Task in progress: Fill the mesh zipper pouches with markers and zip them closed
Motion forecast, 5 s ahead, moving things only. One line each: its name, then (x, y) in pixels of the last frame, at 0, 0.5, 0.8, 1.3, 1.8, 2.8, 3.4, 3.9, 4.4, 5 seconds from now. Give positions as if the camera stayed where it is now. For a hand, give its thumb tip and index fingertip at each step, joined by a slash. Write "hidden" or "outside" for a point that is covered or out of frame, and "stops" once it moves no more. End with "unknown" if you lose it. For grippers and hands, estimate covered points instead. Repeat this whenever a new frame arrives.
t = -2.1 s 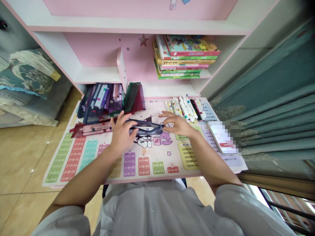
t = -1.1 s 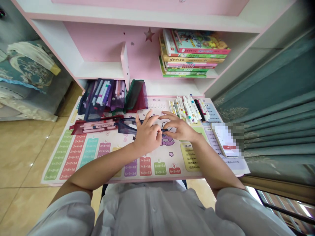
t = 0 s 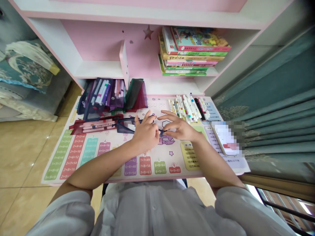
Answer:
navy mesh zipper pouch: (133, 127) (132, 128) (131, 128) (156, 131) (154, 131) (152, 131) (150, 131) stops
left hand: (156, 130)/(156, 135) (153, 130)/(154, 134) (152, 129)/(153, 134) (151, 129)/(151, 134) (149, 129)/(149, 134) (146, 128)/(146, 134) (145, 128)/(145, 134) (144, 128)/(144, 134) (141, 129)/(140, 135) (139, 128)/(138, 134)
right hand: (164, 133)/(164, 134) (166, 131)/(166, 132) (166, 131)/(166, 132) (166, 130)/(167, 132) (167, 130)/(168, 132) (168, 130)/(169, 131) stops

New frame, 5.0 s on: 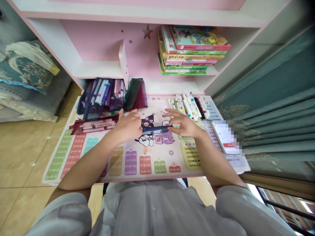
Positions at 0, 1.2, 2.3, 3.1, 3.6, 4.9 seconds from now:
left hand: (139, 128)/(138, 133) (133, 127)/(132, 132) (127, 127)/(127, 133) (124, 127)/(123, 133) (122, 125)/(120, 132) (115, 124)/(115, 129)

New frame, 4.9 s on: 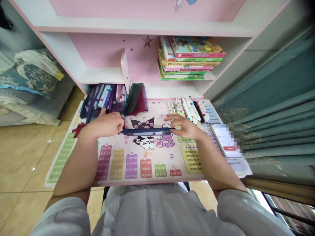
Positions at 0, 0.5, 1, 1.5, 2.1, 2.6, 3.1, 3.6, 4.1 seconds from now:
navy mesh zipper pouch: (146, 132) (153, 132) (104, 142) (94, 136) (92, 140) stops
green mesh zipper pouch: (133, 98) (133, 98) (133, 98) (133, 98) (133, 98) (134, 95) (134, 94) (149, 100) (153, 129)
left hand: (117, 127)/(117, 132) (130, 133)/(131, 134) (87, 136)/(86, 138) (78, 134)/(77, 135) (79, 128)/(73, 127) (135, 110)/(133, 108) (133, 107)/(134, 106) (138, 109)/(139, 115) (138, 135)/(138, 139)
right hand: (172, 130)/(174, 131) (172, 127)/(172, 129) (138, 131)/(140, 132) (119, 126)/(121, 126) (119, 124)/(123, 123) (150, 121)/(151, 122) (153, 120)/(153, 121) (158, 116)/(158, 115) (154, 122)/(153, 118)

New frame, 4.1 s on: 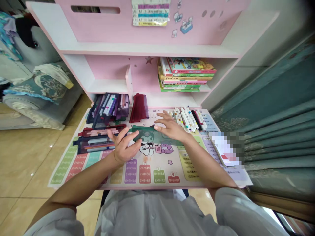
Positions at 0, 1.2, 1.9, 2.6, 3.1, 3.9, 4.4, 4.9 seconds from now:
green mesh zipper pouch: (154, 136) (151, 133) (146, 141) (145, 143) (145, 142) stops
left hand: (139, 140)/(139, 144) (131, 135)/(131, 127) (136, 139)/(135, 142) (139, 142)/(137, 143) (138, 141)/(137, 142) stops
right hand: (154, 128)/(154, 125) (159, 133)/(161, 135) (154, 136)/(155, 139) (137, 138)/(143, 142) (136, 139)/(140, 140) (143, 138)/(146, 137) (142, 139)/(143, 140) (142, 139)/(143, 141)

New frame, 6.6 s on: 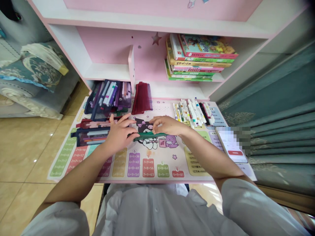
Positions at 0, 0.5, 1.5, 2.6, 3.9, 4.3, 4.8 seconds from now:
right hand: (153, 132)/(154, 134) (156, 132)/(156, 133) (159, 132)/(160, 133) (165, 131)/(166, 132) (174, 129)/(175, 130) (177, 128)/(177, 130) (178, 128)/(180, 130)

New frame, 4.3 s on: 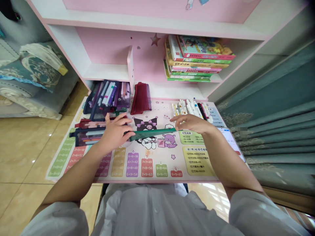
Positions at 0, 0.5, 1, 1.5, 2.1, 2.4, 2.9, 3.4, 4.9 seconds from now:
green mesh zipper pouch: (151, 133) (151, 133) (152, 133) (152, 133) (152, 131) (154, 120) (156, 126) (149, 148) (147, 141)
left hand: (134, 132)/(132, 135) (134, 132)/(132, 135) (134, 132)/(131, 135) (134, 132)/(131, 135) (134, 132)/(131, 135) (137, 134)/(133, 139) (147, 146)/(142, 150) (143, 138)/(139, 144) (141, 132)/(138, 139)
right hand: (175, 128)/(176, 130) (177, 128)/(178, 130) (180, 128)/(182, 130) (184, 128)/(185, 129) (182, 124)/(183, 125) (178, 114)/(177, 118) (158, 125)/(160, 131) (153, 138)/(157, 143) (157, 137)/(159, 140)

